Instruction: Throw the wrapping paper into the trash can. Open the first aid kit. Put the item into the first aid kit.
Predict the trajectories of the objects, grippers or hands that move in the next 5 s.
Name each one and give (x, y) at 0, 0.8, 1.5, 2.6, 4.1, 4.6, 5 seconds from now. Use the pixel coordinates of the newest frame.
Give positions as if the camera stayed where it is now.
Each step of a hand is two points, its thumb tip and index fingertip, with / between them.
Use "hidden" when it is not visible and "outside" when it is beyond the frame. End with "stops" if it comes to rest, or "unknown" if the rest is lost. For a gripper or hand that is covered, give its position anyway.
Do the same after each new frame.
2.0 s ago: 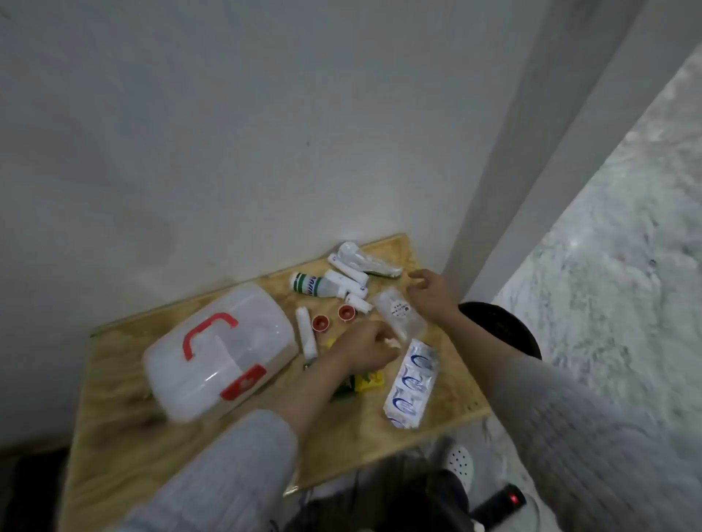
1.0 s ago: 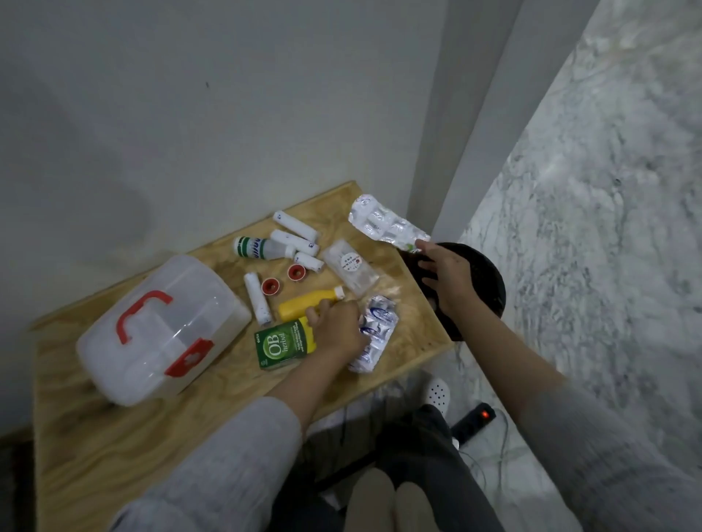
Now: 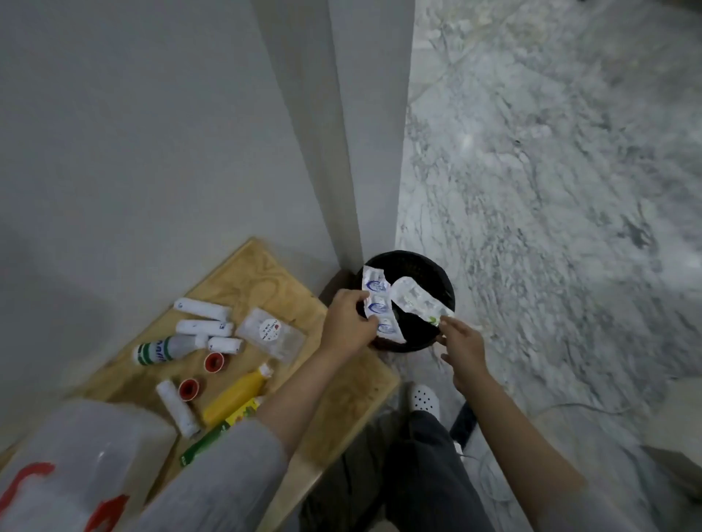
translucent first aid kit with red handle: (77, 477) (77, 477) (77, 477) (83, 498) (75, 496) (72, 510) (72, 510)
green and yellow medicine box: (223, 434) (223, 434) (223, 434) (223, 434) (223, 434) (234, 448) outside
left hand: (372, 318)/(368, 295) (403, 302)/(389, 281) outside outside outside outside outside
right hand: (441, 322)/(439, 316) (421, 312)/(418, 305) (114, 511)/(81, 498) outside (14, 434)/outside (264, 456)/(243, 432) (201, 515)/(176, 492)

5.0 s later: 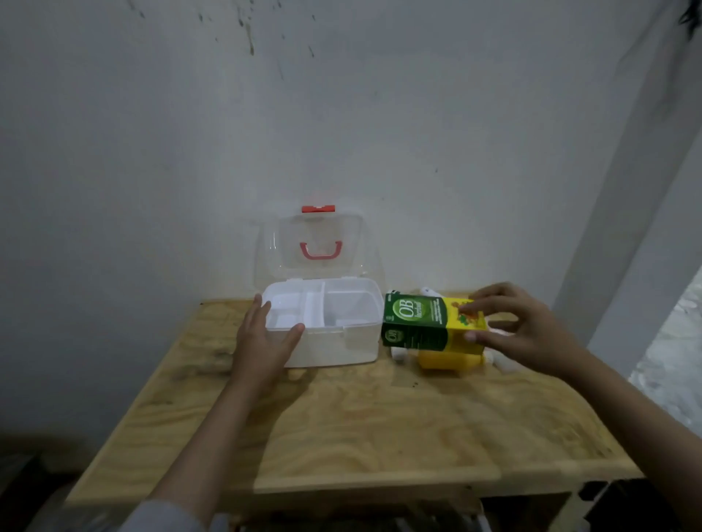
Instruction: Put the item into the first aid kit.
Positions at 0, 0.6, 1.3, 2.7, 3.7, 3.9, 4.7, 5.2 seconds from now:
green and yellow medicine box: (433, 324) (341, 305) (332, 312) stops
yellow bottle with white cap: (452, 360) (452, 360) (452, 360) (411, 297) (335, 316) stops
clear plastic case with round sticker: (496, 342) (496, 342) (496, 342) (496, 342) (496, 342) (497, 340) (500, 328) (369, 291)
right hand: (466, 339)/(460, 312) (356, 303)/(354, 293) (354, 289)/(339, 280) (442, 295)/(442, 284) (378, 317)/(370, 298) (452, 332)/(452, 317) (511, 336)/(520, 325) (383, 292)/(384, 277)

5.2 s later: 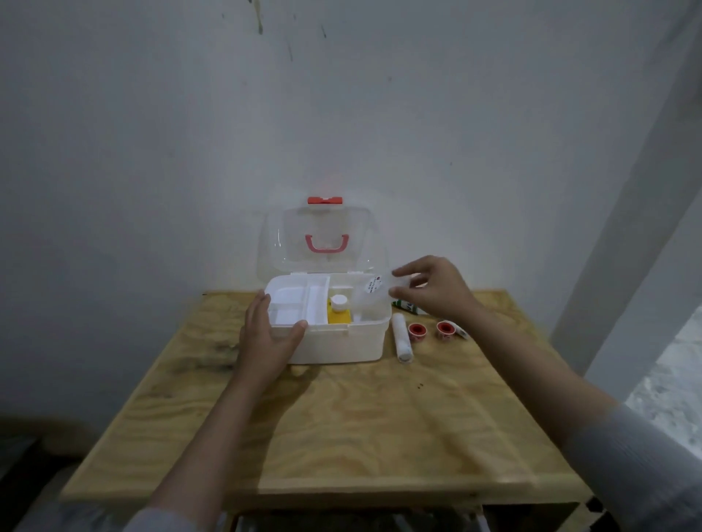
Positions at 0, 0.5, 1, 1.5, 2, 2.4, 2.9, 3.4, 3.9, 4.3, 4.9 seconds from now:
clear plastic case with round sticker: (376, 289) (343, 293) (362, 317) (362, 317) (362, 317) (362, 317) hidden hidden hidden hidden hidden
white bottle with green label: (408, 306) (408, 306) (408, 306) (419, 302) (422, 296) (418, 265) (374, 309) (368, 309) stops
pair of white bandage rolls: (447, 306) (447, 306) (447, 306) (447, 306) (447, 306) (447, 306) (447, 306) (447, 306) (453, 292) (450, 291) (397, 270)
right hand: (391, 290)/(392, 274) (351, 301)/(355, 288) (395, 275)/(385, 266) (435, 315)/(434, 300) (441, 308)/(438, 295) (441, 261)/(442, 252) (379, 300)/(372, 287) (442, 293)/(439, 288) (451, 312)/(452, 303) (454, 310)/(452, 301) (420, 271)/(412, 269)

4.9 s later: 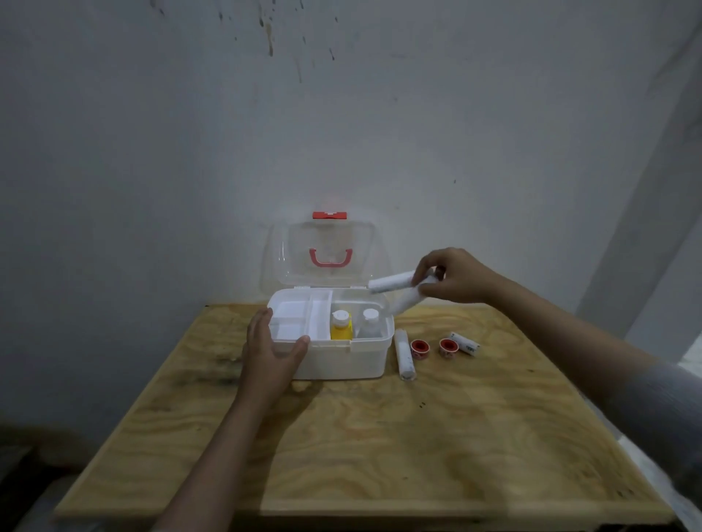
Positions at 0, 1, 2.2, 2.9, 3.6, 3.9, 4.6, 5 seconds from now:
pair of white bandage rolls: (401, 291) (364, 301) (370, 298) (373, 296) (362, 301) stops
pair of red tape rolls: (434, 349) (434, 349) (434, 349) (434, 349) (434, 349) (433, 350) (430, 317) (348, 297)
left hand: (306, 336)/(269, 306) (306, 336)/(270, 306) (305, 335)/(269, 305) (304, 335)/(269, 305) (304, 335)/(269, 306) (303, 335)/(269, 306) (304, 336)/(269, 306) (334, 342)/(297, 311)
right hand: (423, 288)/(415, 286) (377, 304)/(377, 293) (382, 284)/(374, 279) (378, 283)/(373, 276) (447, 341)/(443, 337) (438, 353)/(432, 347) (430, 322)/(424, 317) (346, 301)/(342, 292)

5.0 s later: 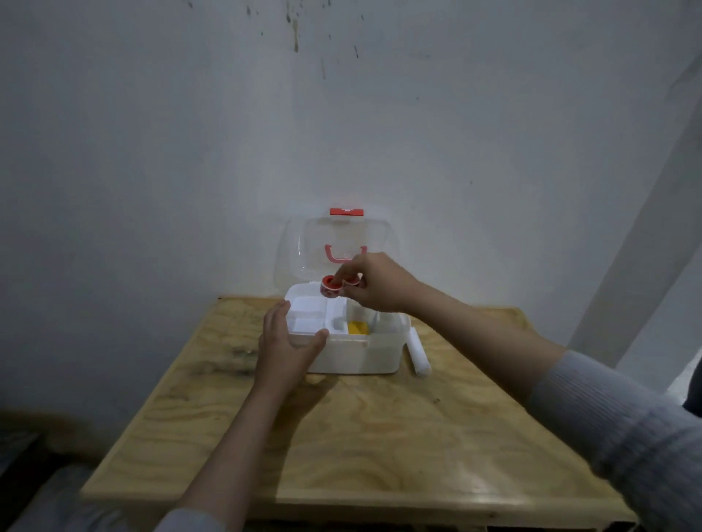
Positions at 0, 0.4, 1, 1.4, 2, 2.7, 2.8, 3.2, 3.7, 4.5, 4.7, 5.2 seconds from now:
translucent first aid kit with red handle: (347, 328) (347, 328) (347, 328) (347, 328) (347, 328) (347, 328) (347, 328) (347, 328) (347, 328) (347, 328) (347, 328) (320, 321)
pair of red tape rolls: (341, 285) (280, 299) stops
long white bandage roll: (418, 351) (418, 351) (418, 351) (396, 342) (316, 302) (309, 307) stops
short white bandage roll: (453, 333) (453, 333) (453, 333) (453, 333) (453, 333) (453, 333) (453, 333) (450, 334) (371, 281) (276, 315) stops
left hand: (327, 331)/(289, 299) (307, 326)/(266, 294) (301, 324)/(263, 294) (300, 324)/(261, 294) (301, 324)/(262, 294) (300, 325)/(262, 295) (300, 324)/(263, 294) (300, 323)/(262, 294) (301, 324)/(262, 294) (287, 321)/(267, 299) stops
right hand: (339, 289)/(334, 280) (278, 299)/(276, 294) (401, 295)/(398, 292) (401, 353)/(398, 343) (329, 312)/(325, 300) (409, 326)/(405, 316) (434, 334)/(432, 320) (454, 342)/(453, 332) (375, 288)/(377, 282) (302, 301)/(298, 288) (317, 315)/(310, 310) (333, 240)/(342, 209)

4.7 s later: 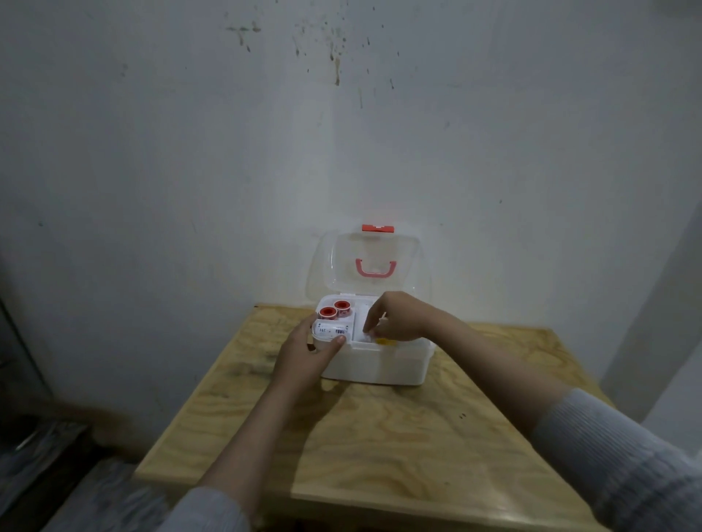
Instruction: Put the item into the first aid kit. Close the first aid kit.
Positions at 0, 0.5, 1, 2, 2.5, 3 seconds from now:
translucent first aid kit with red handle: (374, 340) (374, 337) (375, 336) (372, 340) (368, 339) (371, 325)
left hand: (343, 334)/(321, 313) (343, 335)/(323, 311) (344, 335)/(322, 312) (342, 342)/(329, 308) (340, 335)/(327, 306) (347, 321)/(336, 298)
right hand: (370, 331)/(363, 327) (388, 262)/(397, 234) (387, 254)/(406, 224) (374, 347)/(376, 328) (370, 351)/(379, 316) (372, 334)/(381, 305)

